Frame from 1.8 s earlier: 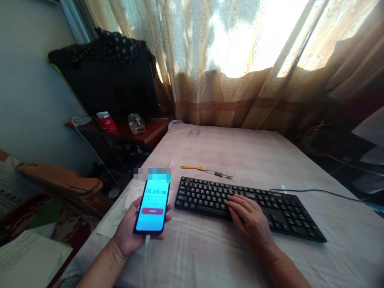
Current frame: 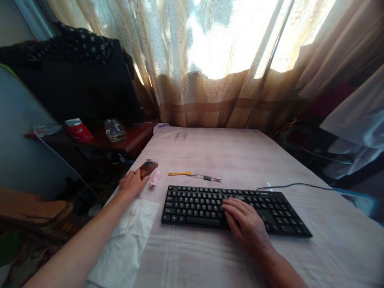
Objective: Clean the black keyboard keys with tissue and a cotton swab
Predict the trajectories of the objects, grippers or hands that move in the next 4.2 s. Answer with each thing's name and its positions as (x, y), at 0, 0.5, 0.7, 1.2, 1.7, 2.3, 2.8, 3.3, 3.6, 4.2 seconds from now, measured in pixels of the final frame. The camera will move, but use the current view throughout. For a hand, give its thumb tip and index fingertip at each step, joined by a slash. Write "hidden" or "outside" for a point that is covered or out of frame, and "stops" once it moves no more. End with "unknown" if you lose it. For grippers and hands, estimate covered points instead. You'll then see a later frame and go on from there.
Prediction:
small pink tissue: (155, 178) (155, 178) (159, 177) (216, 211) (244, 228) (254, 209) (263, 215) (200, 213) (180, 213) (177, 213)
black keyboard: (232, 210) (232, 210) (232, 210) (232, 210) (232, 210) (232, 210) (238, 232) (253, 238) stops
left hand: (148, 175)/(140, 173) (158, 181)/(156, 179) (160, 180)/(160, 178) (212, 226)/(209, 223) (184, 205)/(183, 199) (171, 199)/(170, 195) (168, 196)/(172, 196) (172, 203)/(173, 202) (175, 212)/(177, 211) (174, 212)/(179, 213)
right hand: (227, 210)/(221, 205) (219, 192)/(217, 194) (220, 200)/(218, 203) (214, 216)/(210, 208) (244, 217)/(242, 215) (266, 215)/(253, 209) (271, 218)/(260, 213) (207, 216)/(197, 212) (183, 214)/(180, 215) (181, 215)/(175, 213)

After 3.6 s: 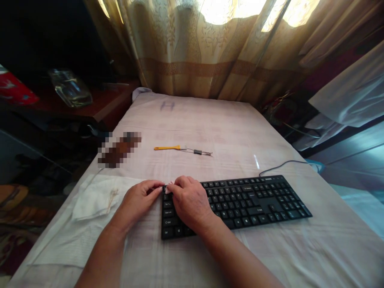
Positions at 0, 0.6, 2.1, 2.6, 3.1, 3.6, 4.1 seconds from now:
small pink tissue: (168, 189) (165, 189) (172, 190) (179, 190) (198, 181) (198, 179) (192, 182)
right hand: (171, 190)/(168, 190) (170, 191)/(163, 189) (175, 190)/(170, 191) (182, 190)/(175, 191) (207, 183)/(198, 179) (206, 180)/(197, 177) (198, 183)/(191, 183)

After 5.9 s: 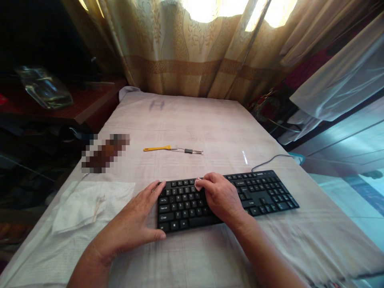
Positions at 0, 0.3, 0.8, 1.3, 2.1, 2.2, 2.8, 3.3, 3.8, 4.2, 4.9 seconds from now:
small pink tissue: (198, 184) (223, 169) (206, 174) (191, 185) (204, 183) (201, 182) (206, 181) (189, 181) (207, 178) (217, 179) (211, 181)
left hand: (157, 230)/(164, 184) (156, 228)/(163, 184) (153, 205)/(154, 179) (152, 179)/(153, 179) stops
right hand: (205, 184)/(197, 186) (228, 170)/(220, 169) (212, 176)/(204, 174) (197, 185)/(190, 187) (209, 183)/(200, 182) (207, 182)/(198, 182) (213, 182)/(204, 182) (196, 180)/(188, 183) (213, 178)/(204, 181) (224, 179)/(214, 179) (219, 181)/(209, 181)

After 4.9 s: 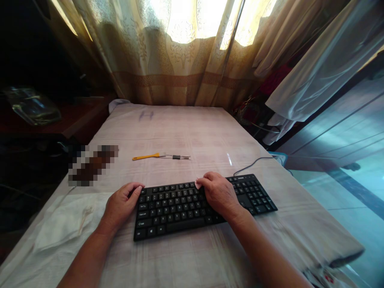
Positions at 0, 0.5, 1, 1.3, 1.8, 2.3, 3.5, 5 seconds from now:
small pink tissue: (198, 185) (207, 182) (215, 178) (213, 180) (222, 179) (221, 177) (230, 179) hidden
right hand: (204, 183)/(196, 185) (212, 181)/(205, 183) (220, 177)/(212, 179) (217, 179)/(210, 182) (228, 178)/(220, 179) (228, 177)/(218, 178) (238, 180)/(228, 177) unknown

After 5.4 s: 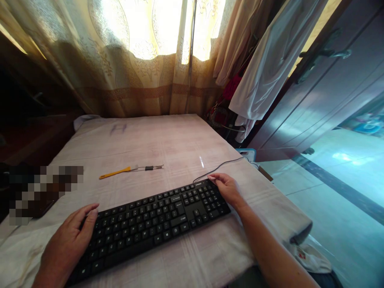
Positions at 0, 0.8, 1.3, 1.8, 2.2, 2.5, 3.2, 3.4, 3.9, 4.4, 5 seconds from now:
small pink tissue: (212, 178) (200, 185) (197, 187) (202, 182) (209, 180) (213, 182) (219, 187) (220, 189) (208, 182) (196, 188) (206, 182)
left hand: (96, 211)/(97, 209) (167, 237)/(168, 215) stops
right hand: (213, 177)/(210, 177) (204, 182)/(198, 186) (199, 185)/(196, 191) (204, 179)/(199, 182) (212, 178)/(205, 179) (217, 181)/(209, 182) (214, 186)/(216, 190) (216, 187)/(218, 191) (211, 181)/(207, 185) (200, 185)/(195, 190) (208, 179)/(204, 185)

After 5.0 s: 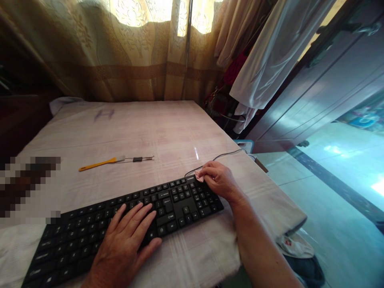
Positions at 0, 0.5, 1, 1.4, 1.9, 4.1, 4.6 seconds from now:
small pink tissue: (199, 176) (190, 187) (193, 193) (191, 185) (201, 180) (166, 190) (147, 197)
right hand: (202, 173)/(197, 179) (191, 185)/(189, 191) (196, 188)/(193, 195) (199, 185)/(188, 186) (205, 183)/(197, 180) (169, 188)/(168, 190) (149, 196)/(149, 196)

